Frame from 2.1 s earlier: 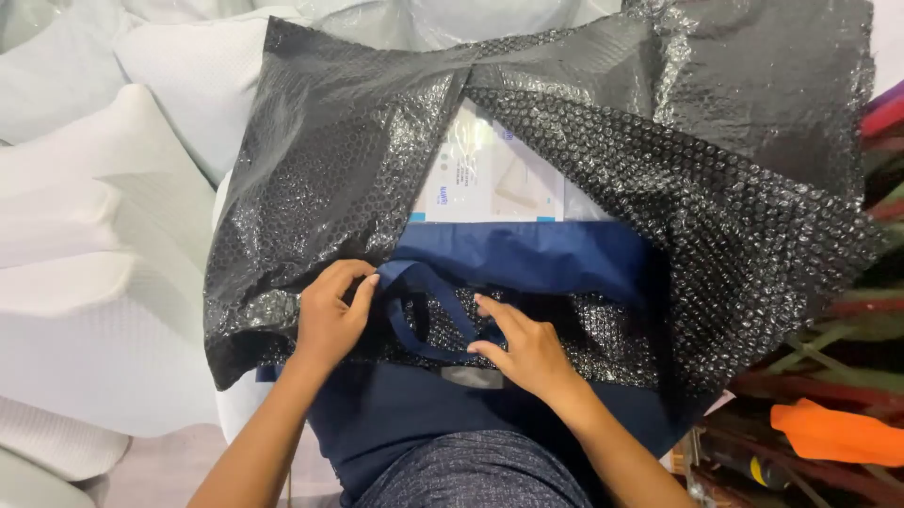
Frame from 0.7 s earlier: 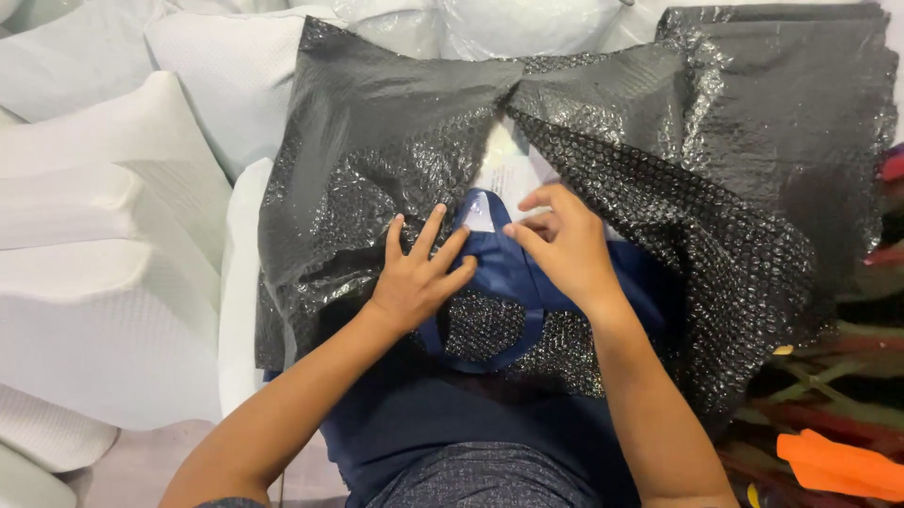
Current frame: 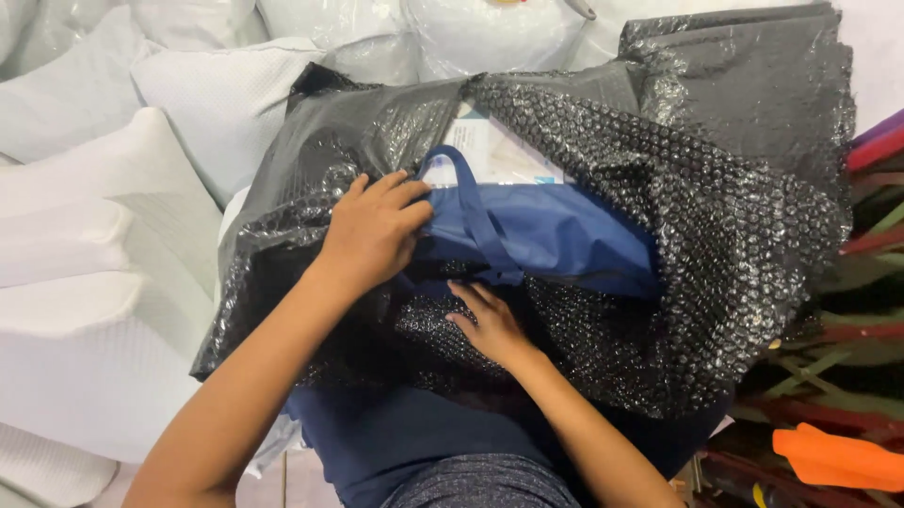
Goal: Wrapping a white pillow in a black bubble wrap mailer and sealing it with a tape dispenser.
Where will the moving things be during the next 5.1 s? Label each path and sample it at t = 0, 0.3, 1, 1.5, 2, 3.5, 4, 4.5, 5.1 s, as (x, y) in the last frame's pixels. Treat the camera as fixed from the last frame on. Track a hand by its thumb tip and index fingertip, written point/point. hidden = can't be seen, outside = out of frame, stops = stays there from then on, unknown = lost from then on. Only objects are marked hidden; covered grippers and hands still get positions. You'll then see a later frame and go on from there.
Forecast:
black bubble wrap mailer: (473, 240) (469, 239) (477, 244) (463, 251) (449, 258) (446, 242) (451, 226) stops
white pillow in blue carry bag: (494, 190) (504, 232) (516, 239) (488, 237) (449, 225) hidden hidden hidden hidden
left hand: (408, 230)/(427, 214) (445, 279)/(449, 278) (449, 285)/(454, 260) (426, 253)/(447, 218) (435, 250)/(442, 225) (445, 256)/(472, 211) (445, 312)/(447, 301) (382, 332)/(388, 325) (392, 306)/(394, 302)
right hand: (451, 315)/(448, 284) (452, 304)/(460, 279) (757, 305)/(798, 315) (556, 401)/(550, 385) (457, 420)/(472, 384) (475, 202)/(480, 181) (503, 190)/(493, 126) (476, 270)/(476, 229) (467, 270)/(469, 258)

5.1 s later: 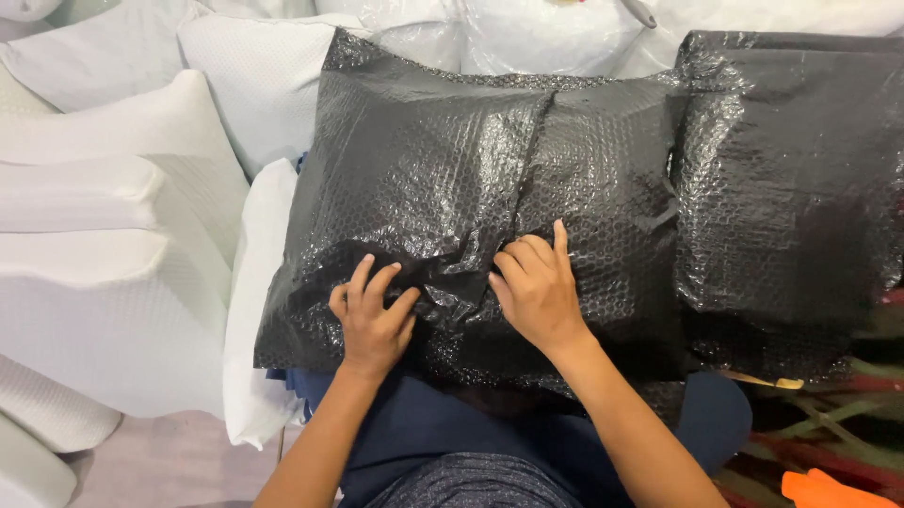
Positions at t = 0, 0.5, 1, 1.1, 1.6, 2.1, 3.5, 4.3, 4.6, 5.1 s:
black bubble wrap mailer: (480, 229) (484, 236) (483, 244) (484, 246) (478, 240) (478, 230) (472, 236) (459, 239) stops
left hand: (412, 299)/(414, 295) (482, 345)/(485, 336) (486, 350)/(513, 329) (486, 353)/(512, 332) (511, 361)/(531, 327) (425, 295)/(427, 268) (498, 324)/(512, 280) (487, 284)/(485, 221) (496, 285)/(493, 223) (490, 232)/(490, 182)
right hand: (492, 271)/(496, 260) (495, 330)/(564, 252) (537, 303)/(545, 306) (548, 303)/(577, 259) (585, 300)/(600, 268) (656, 331)/(706, 317) (532, 277)/(546, 234) (536, 258)/(569, 207) (541, 254)/(556, 204) (540, 246)/(550, 200)

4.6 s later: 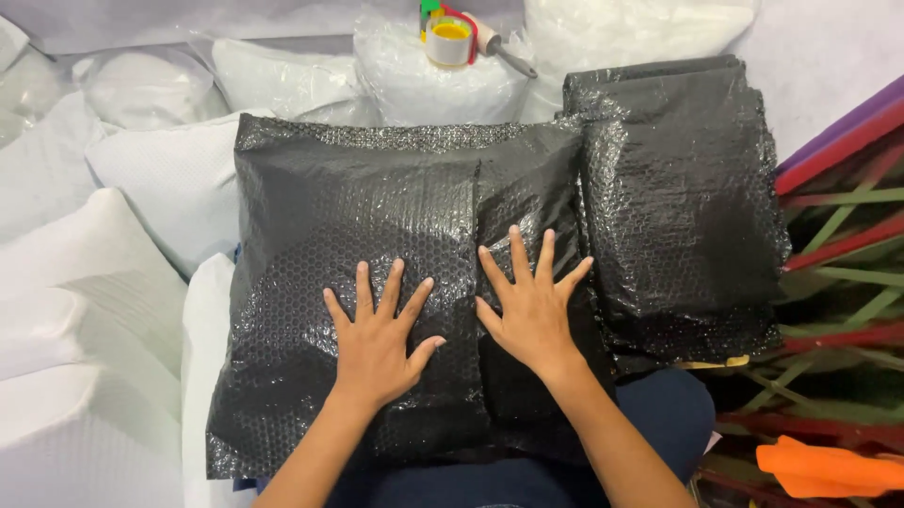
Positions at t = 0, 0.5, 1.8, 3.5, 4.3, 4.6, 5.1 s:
black bubble wrap mailer: (410, 294) (411, 296) (405, 286) (414, 276) stops
yellow and red tape dispenser: (449, 38) (449, 38) (449, 38) (457, 65) (492, 299) (400, 292) (412, 324)
left hand: (443, 338)/(427, 280) (423, 290)/(413, 245) (479, 286)/(460, 229) (378, 254)/(371, 212) (474, 302)/(489, 286) (417, 292)/(411, 263) (420, 322)/(419, 285)
right hand: (479, 298)/(480, 249) (477, 289)/(476, 246) (475, 269)/(470, 229) (484, 78)/(484, 52) (532, 228)/(507, 204) (508, 321)/(481, 323) (483, 320)/(490, 328)

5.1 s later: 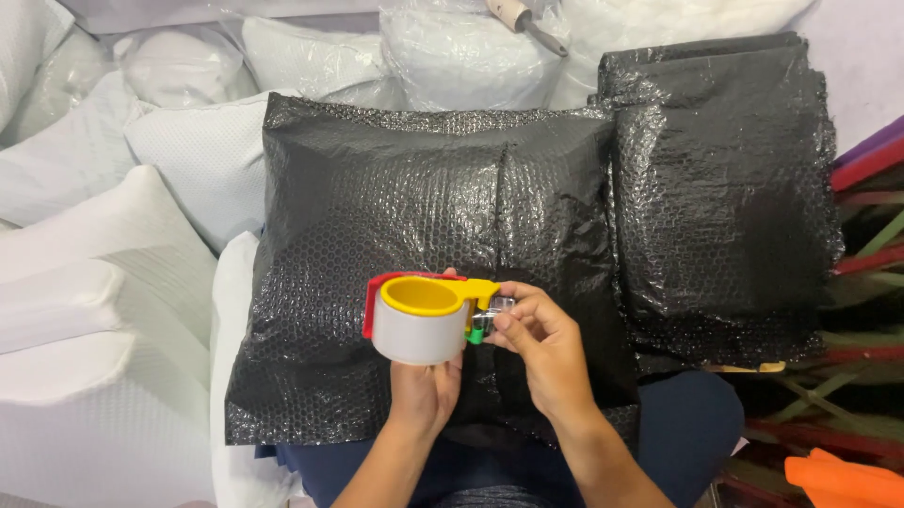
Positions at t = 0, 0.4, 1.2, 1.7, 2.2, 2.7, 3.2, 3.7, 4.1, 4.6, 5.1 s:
yellow and red tape dispenser: (428, 315) (460, 384) (455, 425) (462, 431) (457, 430) (448, 443) (438, 437) (429, 445) (427, 442) (417, 434) (415, 430)
piece of clear tape: hidden hidden hidden hidden hidden hidden hidden (490, 398) (485, 394) (472, 382) (474, 406)
left hand: (435, 315)/(436, 277) (402, 365)/(452, 315) (475, 379)/(495, 372) (477, 388)/(499, 372) (470, 388)/(496, 370) (466, 389)/(495, 386) (457, 393)/(487, 383) (464, 401)/(482, 398) (460, 413)/(476, 400) (448, 408)/(462, 391) (448, 413)/(458, 389)
right hand: (500, 316)/(507, 324) (514, 347)/(526, 354) (504, 382)/(512, 384) (501, 387)/(512, 390) (501, 386)/(509, 391) (504, 381)/(515, 388) (492, 390)/(505, 396) (493, 391)/(505, 399) (484, 387)/(497, 398) (503, 364)/(489, 380) (469, 399)/(471, 404)

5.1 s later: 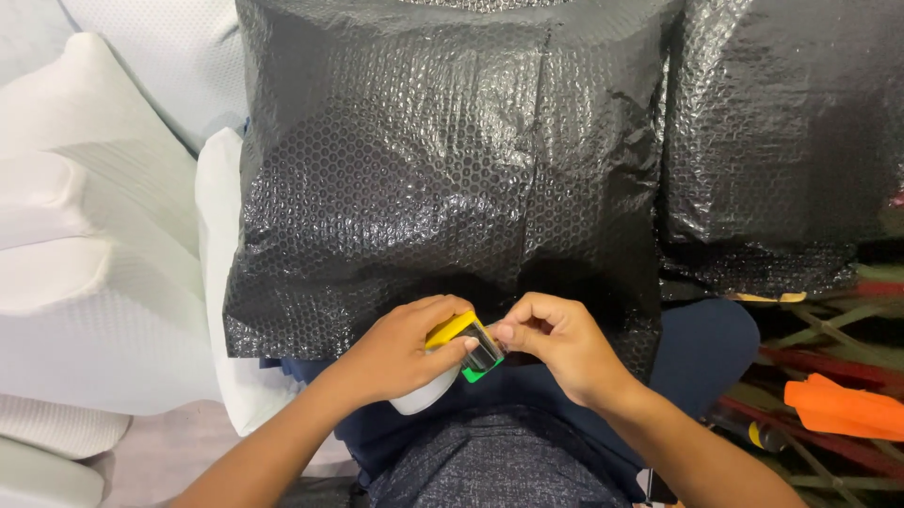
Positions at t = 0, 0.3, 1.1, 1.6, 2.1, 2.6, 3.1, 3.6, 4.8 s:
yellow and red tape dispenser: (441, 364) (440, 367) (450, 327) (451, 248) outside outside outside outside outside
piece of clear tape: (496, 336) (493, 325) (491, 278) (489, 211) (573, 164) hidden hidden hidden (555, 183)
left hand: (471, 343)/(480, 317) (472, 339)/(480, 317) (475, 316)/(473, 270) (471, 255)/(477, 203) outside outside outside outside (565, 165)/(574, 164)
right hand: (491, 329)/(492, 333) (490, 319)/(491, 330) (477, 276)/(483, 283) (478, 203)/(482, 209) (586, 134)/(579, 140) (613, 227)/(607, 225) unknown

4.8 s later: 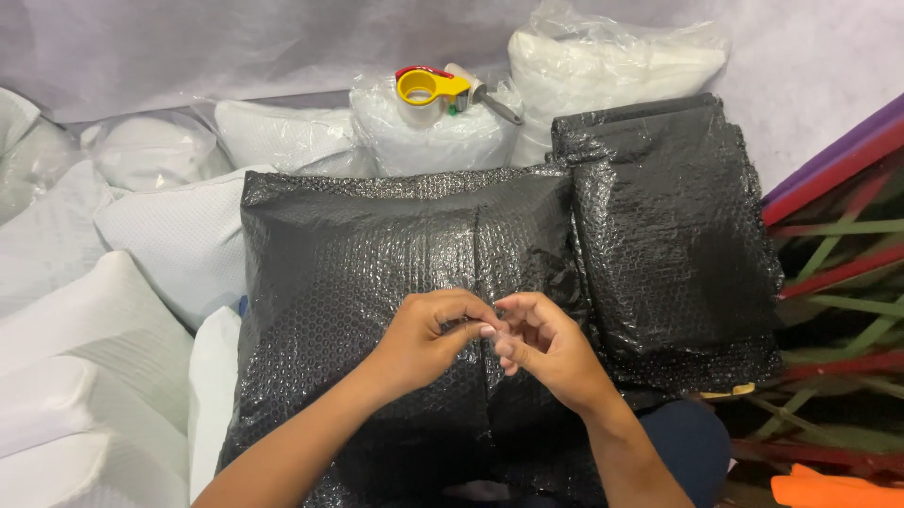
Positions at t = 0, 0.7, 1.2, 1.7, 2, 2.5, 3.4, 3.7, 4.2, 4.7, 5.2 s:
piece of clear tape: (496, 334) (460, 379) (477, 380) (513, 315) (498, 322) (506, 292) (506, 284) (504, 283) (517, 280) (513, 285) (503, 286)
left hand: (496, 324)/(503, 323) (460, 357)/(462, 306) (475, 381)/(479, 383) (457, 338)/(437, 283) (463, 336)/(453, 288) (477, 333)/(464, 285) (478, 323)/(472, 272) (484, 323)/(477, 271) (487, 320)/(480, 269) (493, 321)/(481, 269) (483, 325)/(486, 270)
right hand: (494, 346)/(498, 305) (464, 364)/(463, 370) (487, 380)/(487, 381) (506, 325)/(522, 319) (491, 329)/(504, 322) (499, 312)/(512, 293) (498, 313)/(519, 287) (498, 312)/(517, 286) (509, 303)/(527, 277) (510, 302)/(522, 287) (500, 306)/(509, 285)

